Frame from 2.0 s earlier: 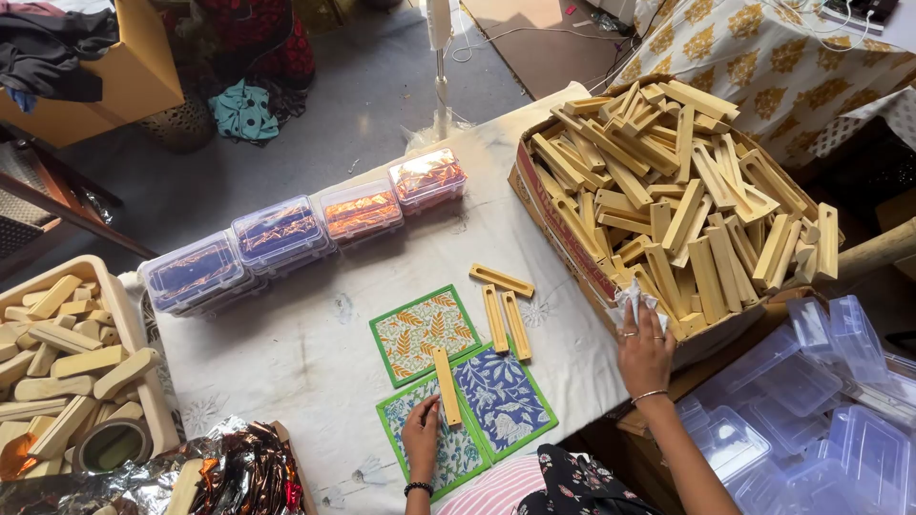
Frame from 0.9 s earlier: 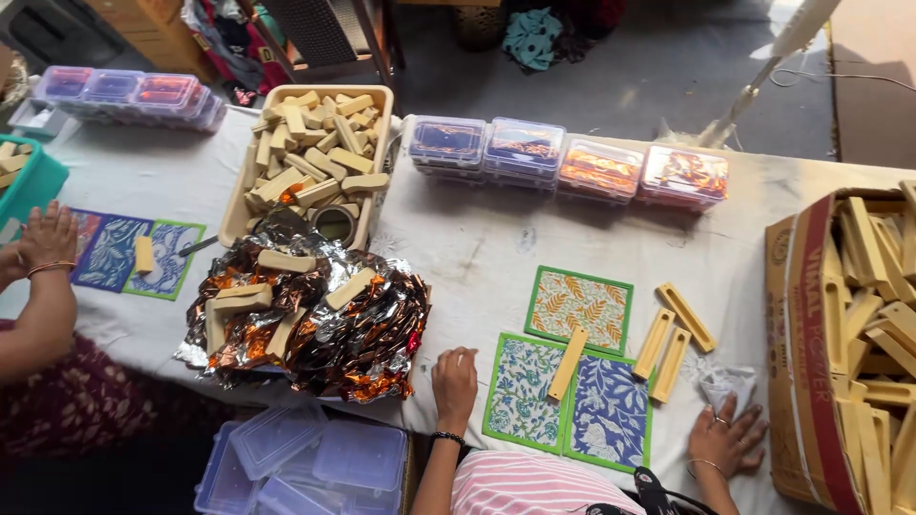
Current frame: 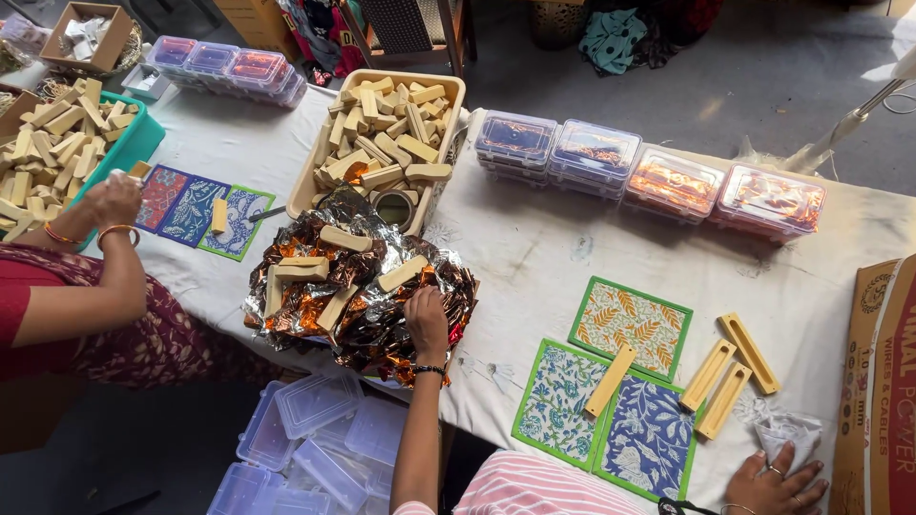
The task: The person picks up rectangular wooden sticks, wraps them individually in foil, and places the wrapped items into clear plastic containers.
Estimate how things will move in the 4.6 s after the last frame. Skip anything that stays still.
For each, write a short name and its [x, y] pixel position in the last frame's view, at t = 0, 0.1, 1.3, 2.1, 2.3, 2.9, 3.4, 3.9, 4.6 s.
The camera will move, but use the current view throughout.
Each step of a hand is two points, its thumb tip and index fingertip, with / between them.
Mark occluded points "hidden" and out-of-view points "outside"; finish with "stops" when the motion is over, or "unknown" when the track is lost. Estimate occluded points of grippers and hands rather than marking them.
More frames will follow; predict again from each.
grooved wooden stick: [611, 381] [611, 381] [611, 381] [611, 381] [611, 381] [611, 381] [617, 358] [681, 376] [585, 347]
grooved wooden stick: [707, 375] [707, 375] [707, 375] [707, 375] [707, 375] [707, 375] [707, 375] [707, 375] [592, 338]
silver and copper foil sheet: hidden hidden hidden hidden [445, 282] [523, 269] [583, 306] [529, 341] [583, 351]
left hand: [441, 293]/[437, 290] [439, 290]/[434, 288] [422, 282]/[406, 258] [418, 280]/[407, 255] [414, 281]/[407, 256] [424, 285]/[411, 256] [555, 349]/[579, 335] [556, 378]/[564, 376] [569, 403]/[593, 389]
right hand: [758, 454]/[783, 449] [756, 453]/[782, 449] [749, 451]/[803, 459] [442, 288]/[433, 286] [445, 298]/[439, 297] [560, 324]/[554, 315] [567, 379]/[575, 352] [665, 380]/[694, 371] [589, 365]/[602, 337]

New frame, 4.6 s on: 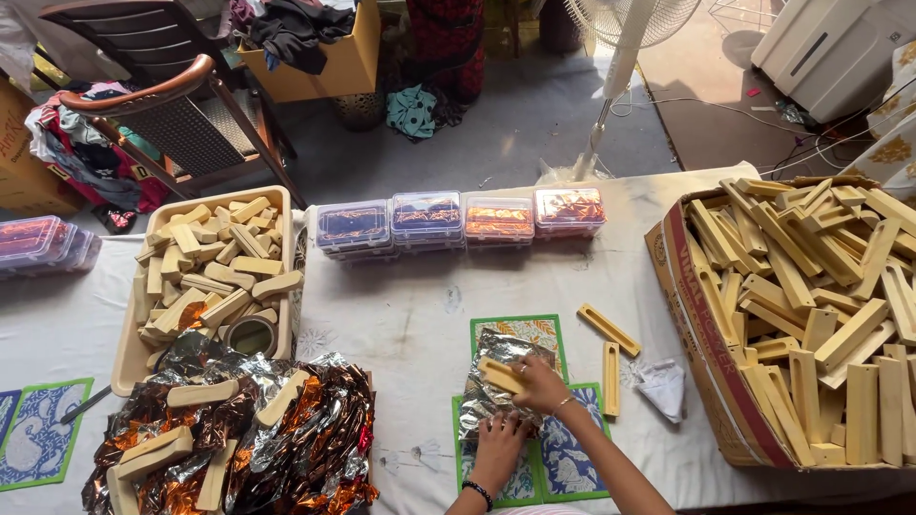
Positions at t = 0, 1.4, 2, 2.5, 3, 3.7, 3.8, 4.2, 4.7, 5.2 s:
grooved wooden stick: [504, 382] [486, 379] [486, 379] [486, 379] [487, 378] [491, 421] [491, 422] [505, 419] hidden hidden
grooved wooden stick: [505, 372] [488, 372] [486, 373] [486, 373] [486, 373] [490, 415] [491, 416] [505, 412] hidden hidden
silver and copper foil sheet: [504, 386] [495, 401] [499, 411] [501, 412] [501, 407] [505, 399] [504, 399] [507, 398] [507, 382] [509, 384]
left hand: [513, 441]/[526, 416] [510, 464]/[514, 456] [511, 464]/[520, 444] [511, 466]/[520, 444] [512, 466]/[521, 445] [512, 478]/[522, 454] [508, 482]/[516, 455] [464, 471]/[473, 456] [466, 407]/[466, 405] [466, 398]/[457, 397]
right hand: [514, 397]/[513, 366] [496, 385]/[495, 371] [503, 387]/[500, 373] [502, 387]/[497, 371] [501, 384]/[500, 372] [509, 427]/[503, 411] [509, 428]/[501, 407] [545, 471]/[535, 444] [533, 409]/[539, 395] [534, 398]/[540, 396]

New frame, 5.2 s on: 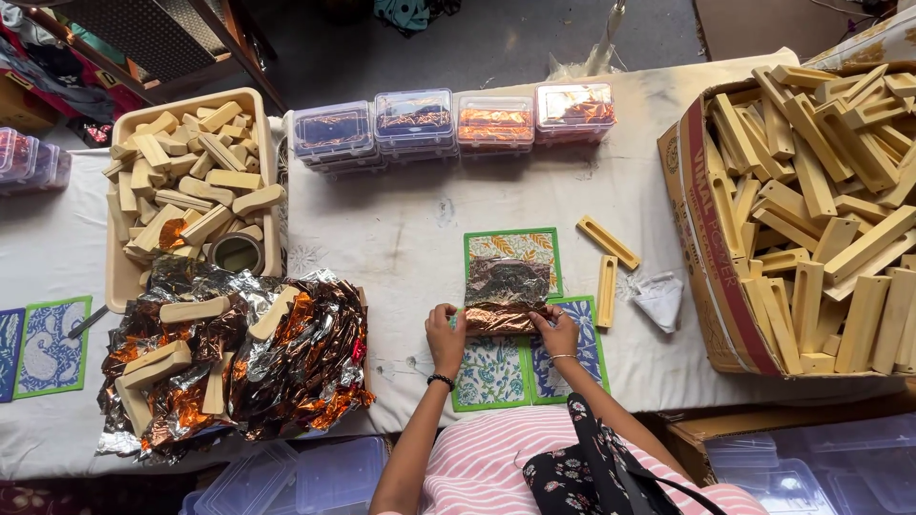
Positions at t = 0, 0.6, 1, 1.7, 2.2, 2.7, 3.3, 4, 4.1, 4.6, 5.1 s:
silver and copper foil sheet: [505, 299] [509, 297] [509, 295] [508, 294] [501, 294] [499, 290] [497, 294] [493, 294] [492, 299] [486, 290] [491, 282]
left hand: [462, 312]/[453, 312] [478, 334]/[491, 312] [483, 329]/[488, 322] [475, 338]/[484, 317] [478, 329]/[465, 315] [473, 307]/[476, 296] [468, 302]/[476, 289] [504, 287]/[516, 272] [501, 290]/[517, 270] [498, 280]/[513, 267] [497, 279]/[513, 264]
right hand: [530, 312]/[537, 311] [533, 318]/[538, 317] [525, 321]/[540, 287] [532, 336]/[521, 315] [524, 325]/[520, 303] [510, 330]/[504, 295] [507, 326]/[499, 305] [503, 320]/[500, 306] [506, 321]/[498, 301] [506, 312]/[499, 288] [506, 304]/[494, 288]

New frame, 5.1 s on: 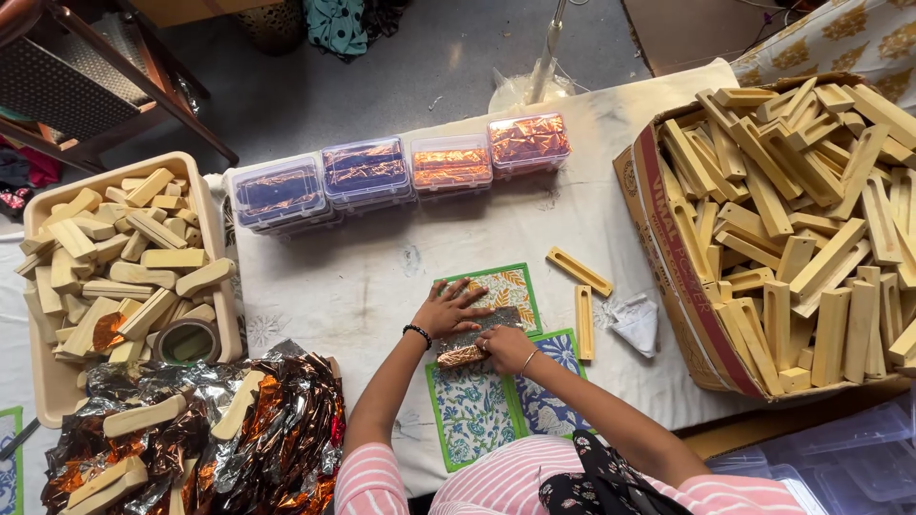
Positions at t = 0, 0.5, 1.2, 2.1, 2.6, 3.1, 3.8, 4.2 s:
grooved wooden stick: [584, 323] [584, 323] [584, 323] [584, 323] [585, 376] [481, 381] stops
grooved wooden stick: [580, 272] [580, 272] [580, 272] [580, 272] [594, 311] [536, 363] stops
silver and copper foil sheet: [474, 339] [467, 336] [463, 321] [487, 314] [480, 309] stops
left hand: [479, 329]/[493, 310] [468, 317]/[485, 312] [449, 293]/[452, 281] [459, 321]/[455, 292] [496, 434]/[497, 425] [324, 384]/[302, 380] [401, 341]/[399, 337] [287, 434]/[275, 434]
right hand: [491, 354]/[477, 338] [489, 343]/[474, 324] [484, 322]/[475, 317] [538, 305]/[548, 268] [572, 330]/[598, 295] [513, 375]/[536, 332] [518, 428]/[510, 413] [543, 415]/[536, 402]

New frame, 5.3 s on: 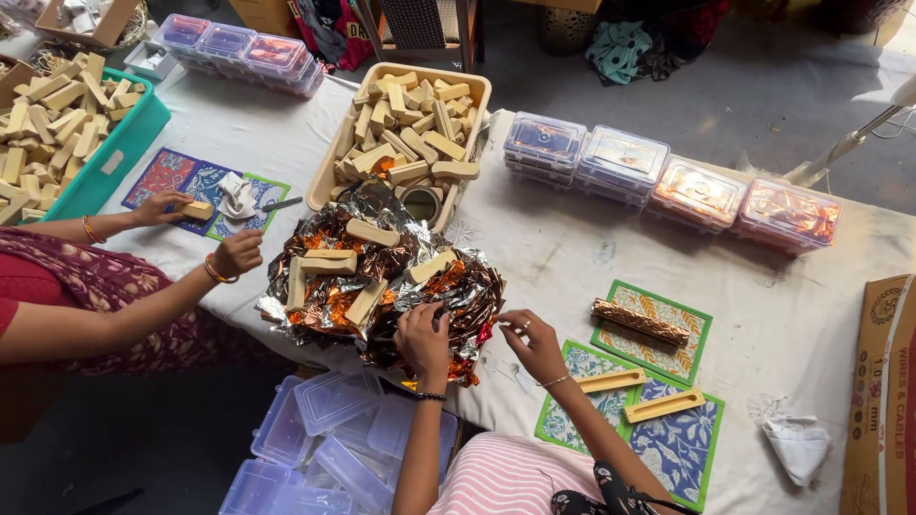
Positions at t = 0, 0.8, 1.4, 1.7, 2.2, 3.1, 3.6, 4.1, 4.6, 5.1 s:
grooved wooden stick: [608, 381] [608, 381] [608, 381] [608, 381] [608, 381] [608, 381] [608, 381] [608, 381] [594, 397] [676, 430]
grooved wooden stick: [664, 406] [664, 406] [664, 406] [664, 406] [664, 406] [664, 406] [664, 406] [642, 417] [587, 405] [657, 426]
silver and copper foil sheet: hidden hidden [441, 323] [445, 328] [495, 337] [610, 399] [619, 396] [607, 338] [553, 346] [656, 389]
left hand: [447, 315]/[437, 305] [447, 335]/[432, 316] [440, 345]/[438, 322] [429, 344]/[437, 321] [475, 361]/[495, 338] [556, 375]/[544, 377] [553, 343]/[548, 347] [573, 383]/[582, 364] [543, 389]/[555, 361] [631, 447]/[647, 427]
right hand: [503, 330]/[497, 318] [449, 323]/[436, 302] [460, 342]/[448, 334] [473, 358]/[461, 348] [553, 383]/[549, 375] [633, 432]/[617, 428] [656, 436]/[632, 425] [659, 422]/[655, 405] [602, 423]/[595, 391] [651, 431]/[665, 410]

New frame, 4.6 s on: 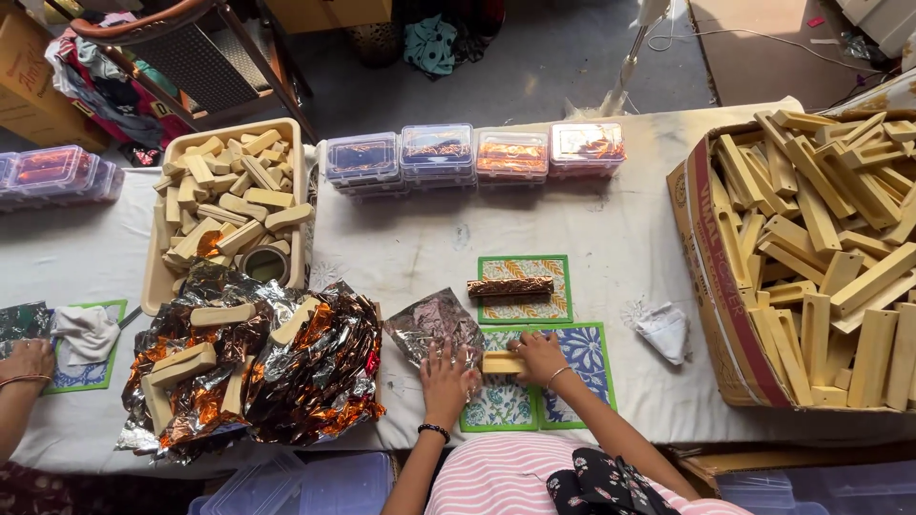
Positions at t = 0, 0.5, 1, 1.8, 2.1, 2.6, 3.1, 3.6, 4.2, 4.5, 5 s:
grooved wooden stick: [502, 358] [570, 355] [532, 333] [513, 358] [521, 351] [519, 350] [518, 340] [517, 342] [521, 358] [525, 363] [523, 365]
grooved wooden stick: [504, 366] [560, 358] [533, 342] [514, 370] [520, 365] [521, 362] [518, 353] [518, 355] [521, 366] stops
silver and copper foil sheet: [435, 332] [535, 328] [515, 351] [529, 356] stops
left hand: [463, 371]/[462, 341] [553, 385]/[560, 361] [506, 397]/[504, 366] [504, 382]/[492, 338] [500, 381]/[496, 350] [503, 363]/[497, 346] [500, 368]/[493, 343] [491, 368]/[491, 347] [502, 381]/[495, 361] [497, 387]/[495, 363] [491, 389]/[493, 361]
right hand: [522, 376]/[506, 351] [556, 364]/[565, 340] [547, 349]/[538, 322] [540, 361]/[521, 339] [550, 371]/[541, 356] [547, 360]/[542, 346] [536, 363]/[536, 337] [547, 361]/[539, 340] [553, 368]/[542, 350] [555, 376]/[552, 349] [554, 379]/[550, 353]

